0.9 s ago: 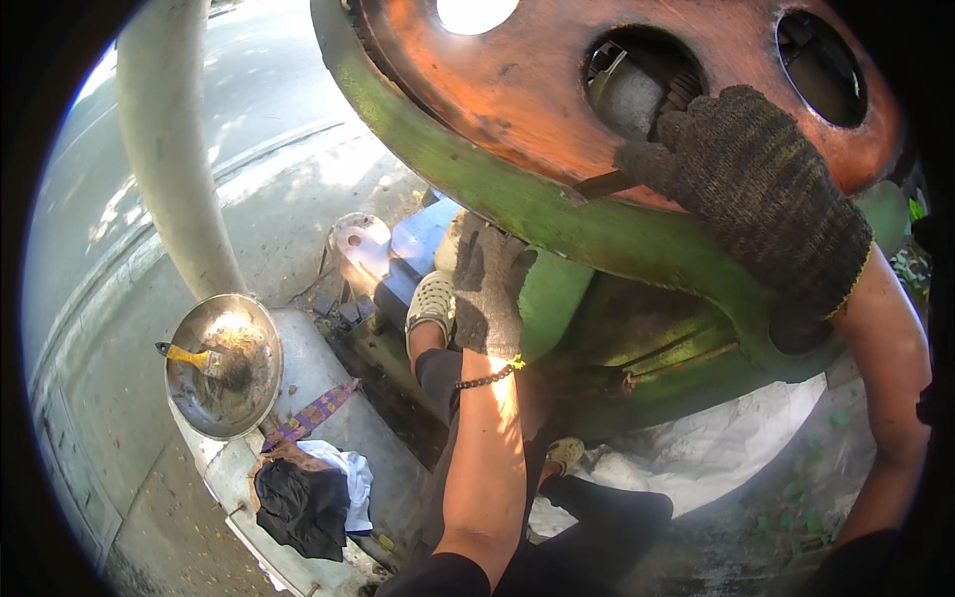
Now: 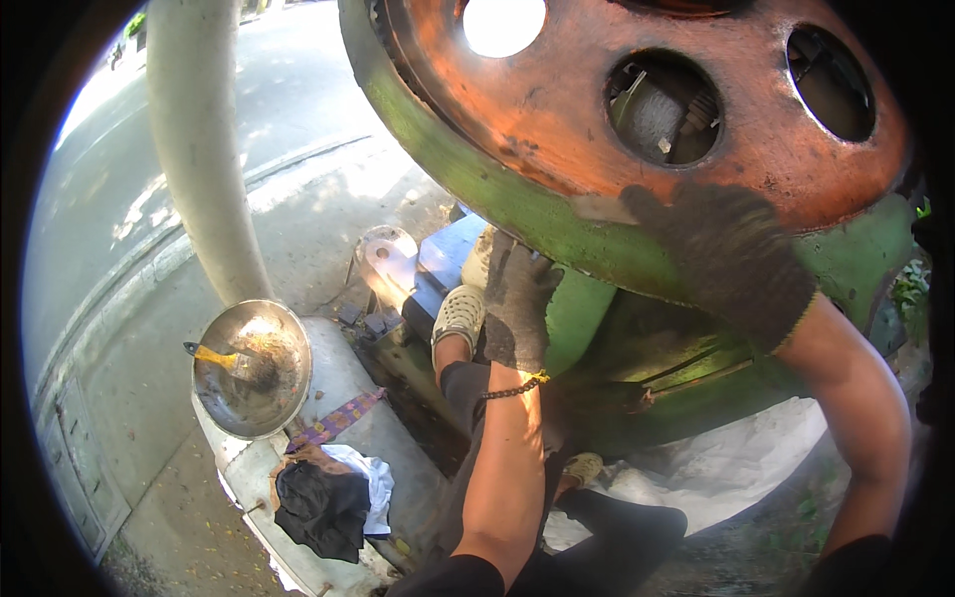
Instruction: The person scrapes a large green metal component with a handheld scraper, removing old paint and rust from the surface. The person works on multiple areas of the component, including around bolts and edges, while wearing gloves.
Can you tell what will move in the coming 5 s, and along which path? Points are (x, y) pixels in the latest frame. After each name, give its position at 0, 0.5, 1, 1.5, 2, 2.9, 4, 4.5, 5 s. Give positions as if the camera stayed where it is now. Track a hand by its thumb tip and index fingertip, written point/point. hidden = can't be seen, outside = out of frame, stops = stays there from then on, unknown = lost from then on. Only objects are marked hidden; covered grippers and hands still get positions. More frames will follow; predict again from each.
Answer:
flat metal scraper: (609, 209) (566, 174) (562, 176) (575, 176) (542, 190) (524, 168) (485, 150) (465, 139) (440, 123)
left hand: (553, 261)/(533, 218) (518, 243)/(519, 217) (509, 245)/(515, 221) (542, 244)/(539, 222) (524, 246)/(524, 220) (518, 232)/(516, 209) (559, 240)/(546, 216) (534, 269)/(522, 247) (420, 443)/(403, 426)
right hand: (681, 246)/(641, 193) (617, 209)/(579, 153) (614, 209)/(574, 160) (611, 193)/(573, 151) (581, 223)/(561, 182) (569, 218)/(543, 153) (518, 205)/(507, 160) (510, 179)/(502, 171) (480, 163)/(469, 142)

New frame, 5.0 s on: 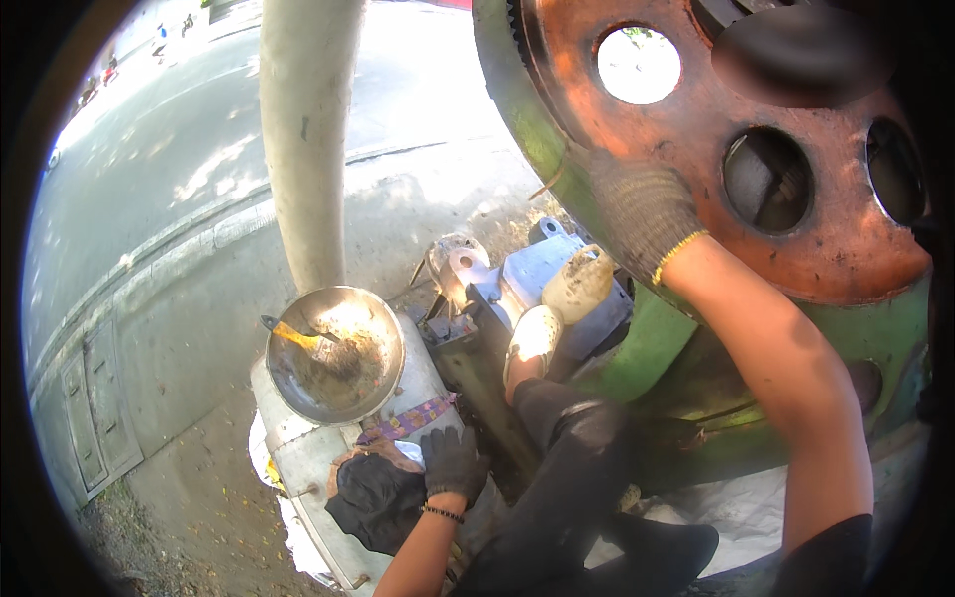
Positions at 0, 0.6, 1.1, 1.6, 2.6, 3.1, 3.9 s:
flat metal scraper: (579, 155) (562, 143) (560, 132) (542, 116) (536, 102) (540, 98) (529, 91)
left hand: (485, 452)/(469, 433) (482, 482)/(480, 462) (473, 528)/(469, 510) (472, 528)/(468, 513) (472, 520)/(467, 516) stops
right hand: (612, 201)/(602, 178) (603, 179)/(580, 153) (581, 167)/(567, 141) (566, 156)/(560, 138) (567, 152)/(561, 120) (560, 135)/(556, 110) (549, 130)/(538, 106)

